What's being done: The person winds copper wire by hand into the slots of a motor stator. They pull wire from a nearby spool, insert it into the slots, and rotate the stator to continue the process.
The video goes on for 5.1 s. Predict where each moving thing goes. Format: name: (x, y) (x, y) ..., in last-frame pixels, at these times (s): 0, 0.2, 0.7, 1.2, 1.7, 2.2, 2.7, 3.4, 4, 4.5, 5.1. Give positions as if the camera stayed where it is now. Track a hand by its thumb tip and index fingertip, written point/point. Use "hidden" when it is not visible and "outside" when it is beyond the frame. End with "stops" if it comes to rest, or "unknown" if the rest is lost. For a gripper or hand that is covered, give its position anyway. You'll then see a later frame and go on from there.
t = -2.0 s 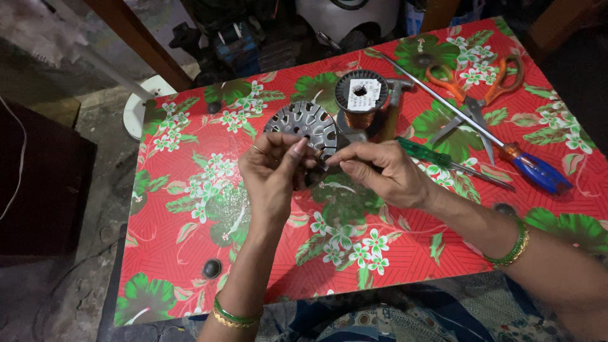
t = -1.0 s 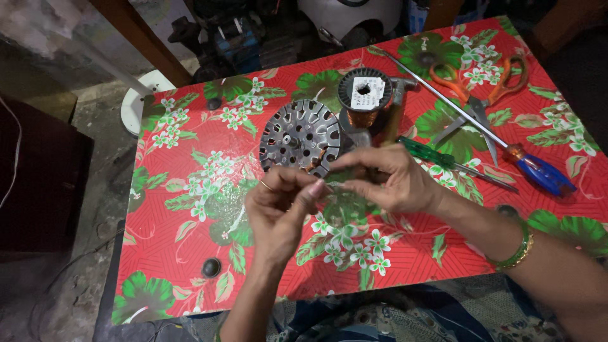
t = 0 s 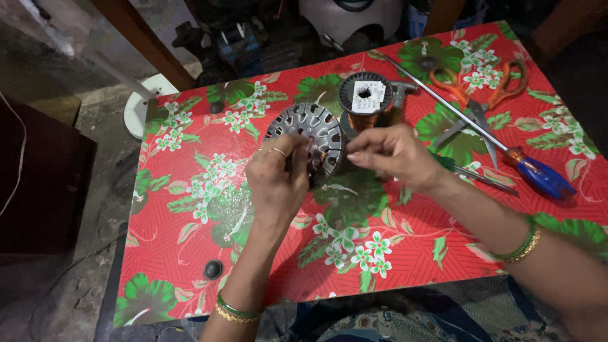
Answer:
thin copper wire strand: (330, 150) (342, 145) (344, 150) (333, 151) (341, 170) (357, 178) (334, 159) (332, 144) (331, 130) (344, 153) (371, 182)
left hand: (303, 145)/(302, 143) (311, 152)/(311, 148) (313, 151)/(315, 142) (307, 152)/(308, 142) (325, 184)/(328, 166) (346, 201)/(350, 175) (309, 164)/(309, 164) (307, 135)/(307, 139) (293, 131)/(292, 132) (307, 142)/(304, 133) (361, 209)/(362, 193)
right hand: (357, 160)/(350, 157) (372, 138)/(375, 148) (384, 127)/(385, 148) (354, 155)/(362, 148) (361, 187)/(357, 177) (375, 170)/(371, 169) (358, 154)/(356, 157) (359, 152)/(357, 156) (369, 136)/(369, 142) (379, 169)/(387, 162) (382, 169)/(379, 172)

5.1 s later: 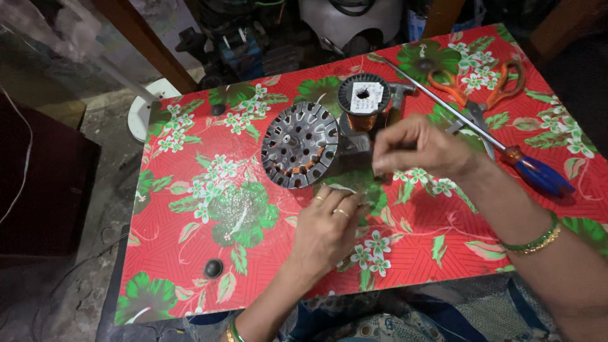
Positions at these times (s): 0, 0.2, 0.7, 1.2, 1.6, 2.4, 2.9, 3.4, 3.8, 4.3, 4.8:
thin copper wire strand: (371, 182) (349, 180) (331, 173) (331, 160) (326, 165) (326, 160) (331, 153) (335, 165) (343, 161) (352, 162) (334, 155)
left hand: (362, 209)/(362, 194) (348, 203)/(346, 196) (322, 173)/(332, 175) (320, 142)/(327, 147) (319, 145)/(323, 149) (313, 134)/(316, 141) (311, 129)/(307, 134) (317, 140)/(310, 143) (317, 143)/(308, 145) (319, 146)/(311, 145) (325, 162)/(321, 153)
right hand: (381, 170)/(379, 172) (358, 176)/(352, 173) (351, 190)/(335, 176) (349, 181)/(341, 172) (350, 193)/(336, 184) (352, 191)/(340, 180) (351, 169)/(345, 162) (349, 187)/(370, 191) (362, 180)/(389, 180) (393, 184)/(403, 177) (360, 163)/(369, 135)

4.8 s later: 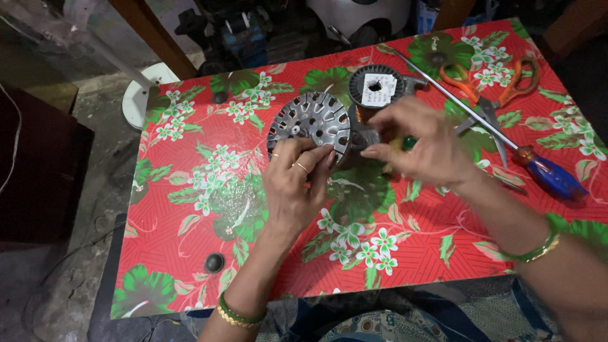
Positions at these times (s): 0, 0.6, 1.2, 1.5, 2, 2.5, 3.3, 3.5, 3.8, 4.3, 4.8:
thin copper wire strand: (340, 149) (349, 162) (356, 172) (354, 159) (348, 146) (355, 137) (359, 140) (358, 138) (351, 131) (350, 132) (348, 149)
left hand: (330, 155)/(327, 147) (341, 175)/(292, 103) (365, 167)/(300, 124) (350, 172)/(306, 127) (356, 164)/(342, 139) (355, 144)/(343, 139) (344, 152)/(341, 151) (341, 149)/(339, 148) (332, 135)/(329, 139) (332, 137)/(328, 137) (338, 147)/(335, 143)
right hand: (366, 158)/(375, 129) (356, 167)/(356, 165) (362, 177)/(364, 173) (365, 167)/(362, 159) (355, 156)/(359, 147) (365, 137)/(366, 129) (366, 133)/(367, 126) (366, 131)/(368, 124) (363, 131)/(365, 126) (360, 135)/(362, 129) (353, 168)/(346, 154)

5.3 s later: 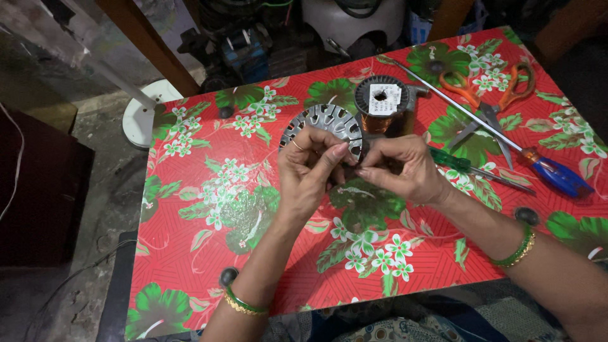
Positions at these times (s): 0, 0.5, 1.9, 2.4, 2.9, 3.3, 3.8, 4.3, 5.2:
thin copper wire strand: (353, 160) (356, 157) (356, 142) (354, 141) (352, 138) (361, 141) (371, 164) (371, 172) (365, 150)
left hand: (340, 145)/(337, 149) (340, 141)/(337, 145) (335, 145)/(336, 139) (336, 142)/(333, 139) (328, 145)/(326, 136) (330, 146)/(331, 137) (351, 185)/(343, 115) (358, 162)/(362, 130) (355, 152)/(343, 151)
right hand: (369, 174)/(370, 174) (369, 170)/(369, 171) (384, 142)/(377, 143) (370, 153)/(368, 141) (374, 142)/(381, 140) (388, 142)/(394, 143) (383, 168)/(390, 162) (382, 180)/(387, 178) (375, 150)/(372, 146)

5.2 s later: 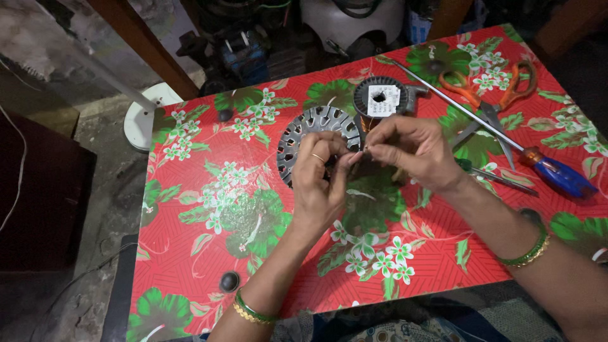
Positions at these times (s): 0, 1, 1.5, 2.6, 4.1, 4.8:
thin copper wire strand: (365, 151) (359, 146) (355, 136) (356, 137) (358, 141) (359, 144)
left hand: (355, 153)/(342, 153) (344, 141)/(333, 146) (341, 140)/(332, 147) (345, 142)/(337, 142) (350, 153)/(342, 153) (337, 153)/(343, 142)
right hand: (375, 151)/(373, 147) (372, 149)/(377, 140) (369, 143)/(366, 128) (366, 136)/(374, 131) (367, 143)/(371, 136) (374, 154)/(371, 144)

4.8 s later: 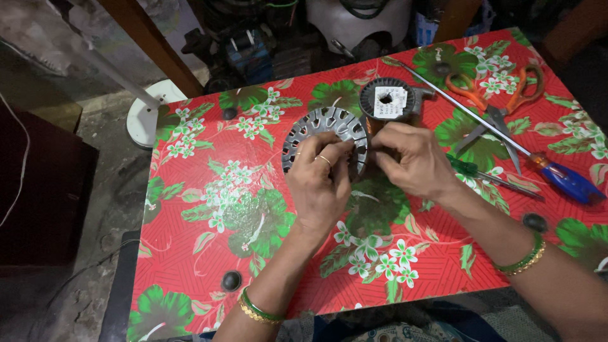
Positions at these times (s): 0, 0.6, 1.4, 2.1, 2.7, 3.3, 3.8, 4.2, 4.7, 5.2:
thin copper wire strand: (364, 145) (368, 138) (358, 136) (363, 139) (365, 151) (368, 154) (377, 179) (364, 170) (376, 139) (379, 150)
left hand: (341, 153)/(348, 143) (359, 150)/(349, 143) (342, 146)/(339, 143) (340, 150)/(347, 139) (348, 151)/(345, 126) (353, 148)/(349, 142) (369, 190)/(370, 149) (367, 171)/(372, 144) (369, 151)/(362, 142) (371, 156)/(372, 147)
right hand: (378, 156)/(375, 145) (377, 141)/(380, 133) (367, 137)/(371, 132) (376, 141)/(378, 134) (374, 160)/(367, 150) (381, 162)/(377, 160) (387, 190)/(383, 181) (380, 177)/(376, 169) (387, 140)/(388, 133) (373, 163)/(374, 142)

